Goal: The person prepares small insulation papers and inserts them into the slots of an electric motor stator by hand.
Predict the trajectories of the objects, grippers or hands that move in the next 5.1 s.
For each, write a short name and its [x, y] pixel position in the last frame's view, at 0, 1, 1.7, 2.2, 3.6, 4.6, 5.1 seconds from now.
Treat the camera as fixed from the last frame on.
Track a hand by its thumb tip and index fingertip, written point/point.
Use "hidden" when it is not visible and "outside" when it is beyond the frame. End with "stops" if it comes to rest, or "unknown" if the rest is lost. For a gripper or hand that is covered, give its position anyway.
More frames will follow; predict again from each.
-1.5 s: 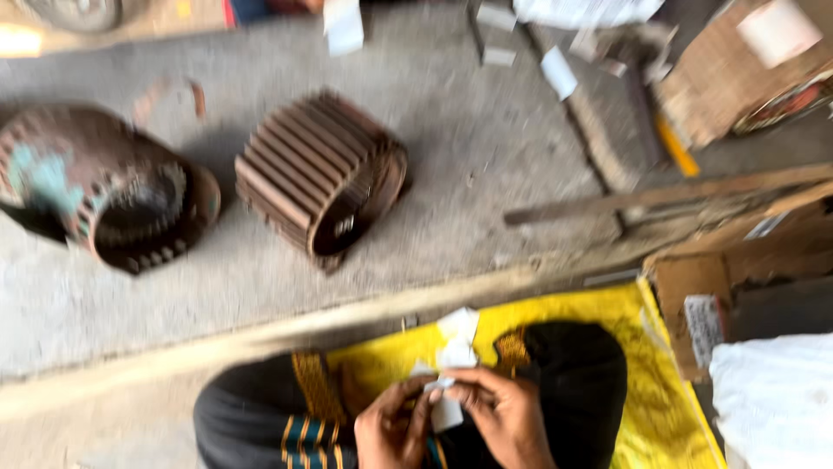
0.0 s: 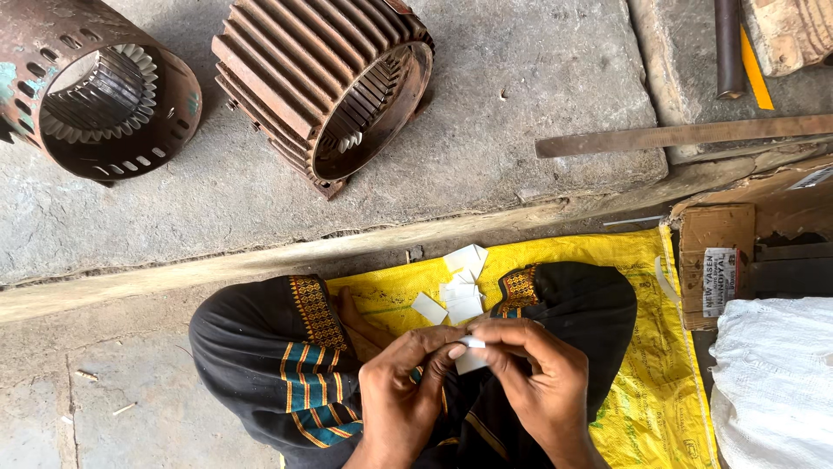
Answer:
small white insulation paper: [470, 354] [474, 364] [461, 356] [465, 355] [469, 361] [466, 315] [447, 332]
left hand: [457, 349]/[457, 337] [456, 344]/[459, 332] [449, 340]/[442, 323] [458, 341]/[453, 330] [447, 345]/[447, 331] [453, 305]/[458, 290] [436, 329]/[437, 310]
right hand: [481, 346]/[481, 329] [480, 345]/[483, 331] [470, 341]/[472, 340] [477, 351]/[473, 328] [463, 335]/[462, 327] [487, 300]/[488, 304] [463, 332]/[464, 304]

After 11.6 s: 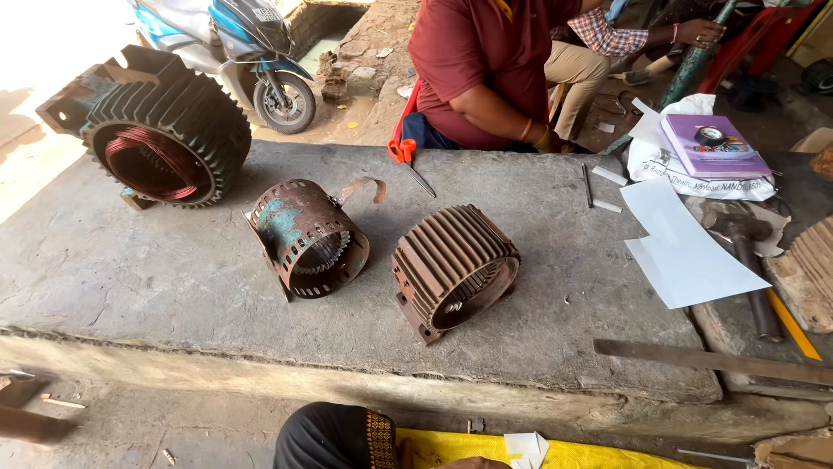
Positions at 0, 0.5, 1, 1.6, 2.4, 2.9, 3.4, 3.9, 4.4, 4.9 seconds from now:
small white insulation paper: hidden hidden outside outside outside outside outside [511, 465] outside outside

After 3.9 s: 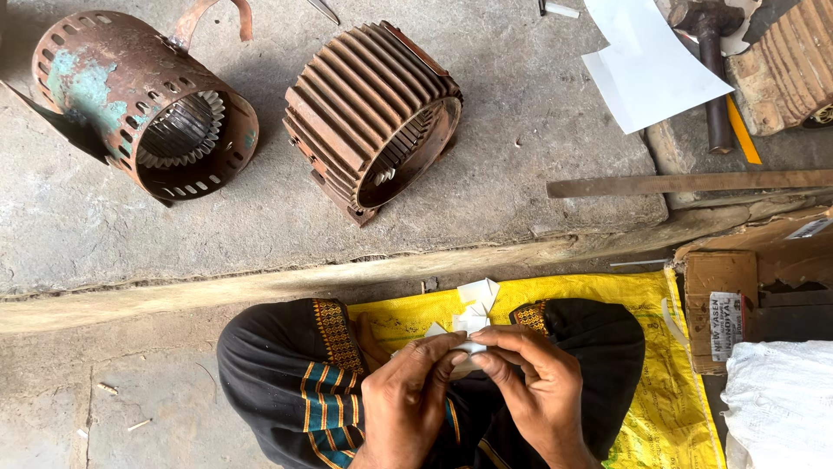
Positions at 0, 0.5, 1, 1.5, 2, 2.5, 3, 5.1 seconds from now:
small white insulation paper: [469, 356] [472, 366] [479, 367] [476, 370] [476, 369] [413, 332] hidden hidden
small white insulation paper: [435, 331] [435, 331] [435, 331] [435, 331] [435, 331] [442, 340] [454, 335] hidden
left hand: [460, 352]/[455, 336] [457, 356]/[458, 340] [467, 359]/[463, 342] [463, 357]/[465, 353] [466, 356]/[467, 357] [407, 319]/[405, 315] [425, 326]/[418, 311] [468, 312]/[467, 302]
right hand: [480, 359]/[480, 336] [484, 350]/[486, 337] [484, 348]/[484, 339] [486, 350]/[484, 342] [490, 341]/[483, 346] [449, 340]/[452, 326] [452, 325]/[453, 323] [497, 303]/[492, 294]

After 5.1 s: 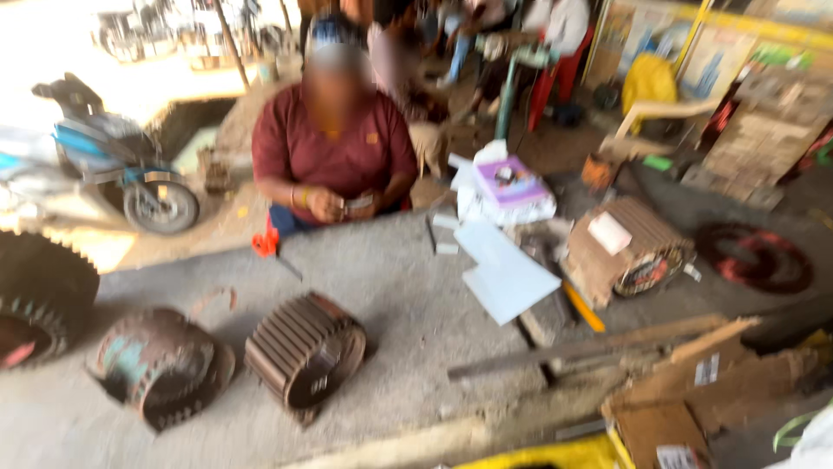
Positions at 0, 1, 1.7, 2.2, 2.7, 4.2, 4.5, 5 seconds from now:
small white insulation paper: hidden [387, 468] [399, 468] [401, 457] [392, 429] [391, 453] [388, 458] [380, 456]
left hand: [418, 461]/[418, 451] [391, 460]/[388, 453] [395, 466]/[399, 452] [395, 453]/[396, 439] [390, 424]/[395, 411] [395, 464]/[392, 441] [389, 459]/[390, 441] [382, 458]/[380, 439]
right hand: [437, 446]/[433, 439] [408, 465]/[412, 445] [415, 454]/[413, 451] [417, 456]/[420, 431] [410, 417]/[413, 413] [409, 451]/[409, 436] [410, 448]/[409, 436] [403, 445]/[405, 435]

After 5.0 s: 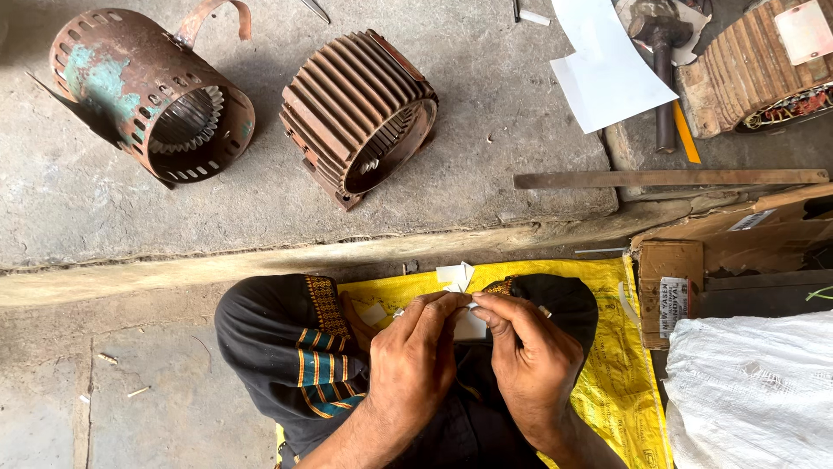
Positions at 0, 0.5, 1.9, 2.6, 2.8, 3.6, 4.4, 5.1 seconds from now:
small white insulation paper: [470, 322] [471, 319] [469, 316] [444, 312] [464, 326] [468, 386] [462, 306] [473, 329]
left hand: [453, 314]/[456, 296] [452, 315]/[455, 294] [458, 308]/[454, 301] [413, 296]/[417, 296] [455, 319]/[455, 312] [455, 353]/[463, 353] [455, 308]/[458, 306] [461, 312]/[465, 302]
right hand: [482, 306]/[486, 295] [481, 298]/[483, 289] [483, 317]/[474, 293] [587, 282]/[579, 278] [488, 313]/[485, 300] [480, 349]/[478, 355] [478, 329]/[474, 329] [488, 315]/[487, 303]

